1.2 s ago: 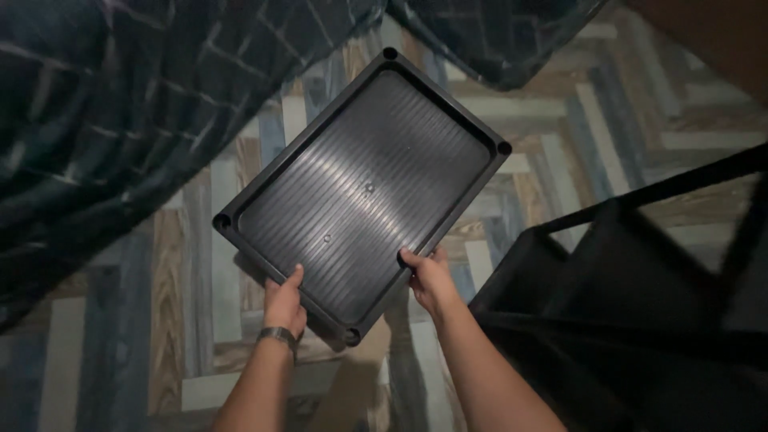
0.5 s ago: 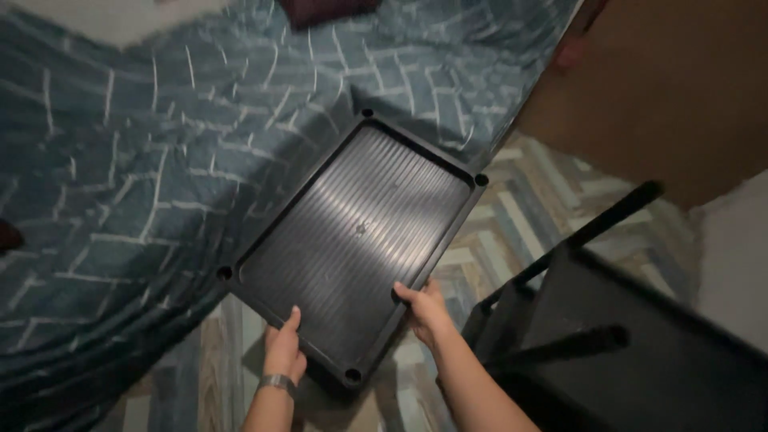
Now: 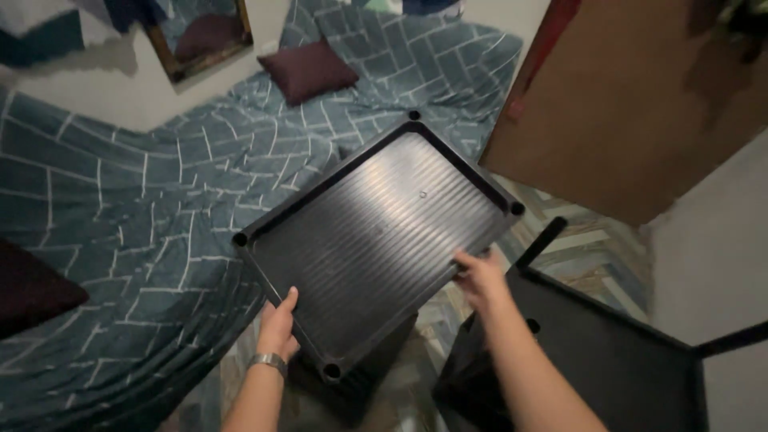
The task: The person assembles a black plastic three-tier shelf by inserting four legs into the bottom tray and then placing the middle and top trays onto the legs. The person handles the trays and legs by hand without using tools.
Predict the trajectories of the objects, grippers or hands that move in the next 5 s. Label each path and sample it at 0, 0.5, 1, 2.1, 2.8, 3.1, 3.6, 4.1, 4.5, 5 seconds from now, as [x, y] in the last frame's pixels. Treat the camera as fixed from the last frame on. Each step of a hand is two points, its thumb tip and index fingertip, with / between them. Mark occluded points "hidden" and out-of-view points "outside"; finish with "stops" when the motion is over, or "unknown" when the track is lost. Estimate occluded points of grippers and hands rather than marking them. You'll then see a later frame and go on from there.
black ribbed plastic shelf tray: [378, 234] [460, 233] [579, 287] outside outside outside outside outside outside outside
left hand: [295, 289]/[292, 280] [335, 261]/[337, 251] [419, 267]/[423, 257] [647, 326]/[605, 285] [661, 271]/[669, 294] [674, 270]/[679, 291] [662, 273]/[671, 294] [619, 304]/[622, 318] [584, 341]/[582, 319] [548, 362]/[548, 347]
right hand: [457, 253]/[471, 238] [642, 269]/[646, 262] outside outside outside outside outside outside outside outside

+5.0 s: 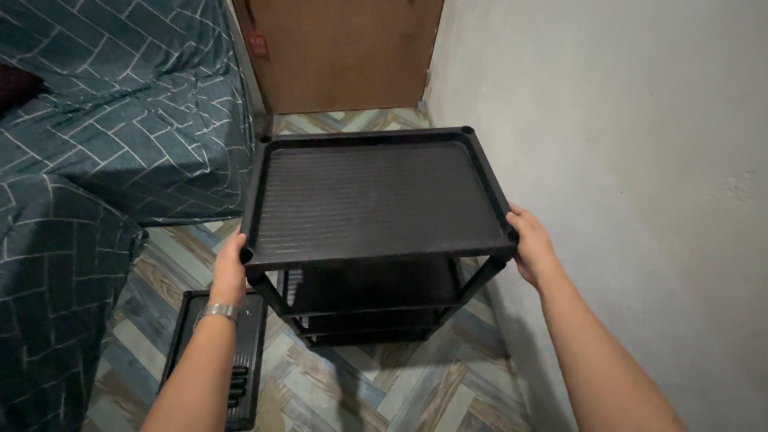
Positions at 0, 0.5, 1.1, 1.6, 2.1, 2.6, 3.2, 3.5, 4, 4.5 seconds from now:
black ribbed plastic shelf tray: [374, 193] [371, 201] [372, 201] [369, 209] [366, 204] [364, 198] [356, 192] [358, 190] [375, 193] [367, 205]
left hand: [238, 236]/[247, 226] [238, 247]/[249, 236] [279, 225]/[241, 207] [497, 227]/[482, 191] [532, 240]/[530, 226] [534, 229]/[530, 215] [506, 204]/[494, 175] [490, 180]/[482, 150] [474, 146]/[464, 118] [450, 114]/[443, 103]
right hand: [511, 217]/[501, 205] [506, 227]/[498, 215] [482, 208]/[499, 201] [487, 221]/[505, 209] [483, 227]/[493, 207] [486, 230]/[491, 222] [465, 199]/[485, 186] [457, 170]/[475, 148] [455, 151]/[460, 118] [449, 126]/[450, 113]

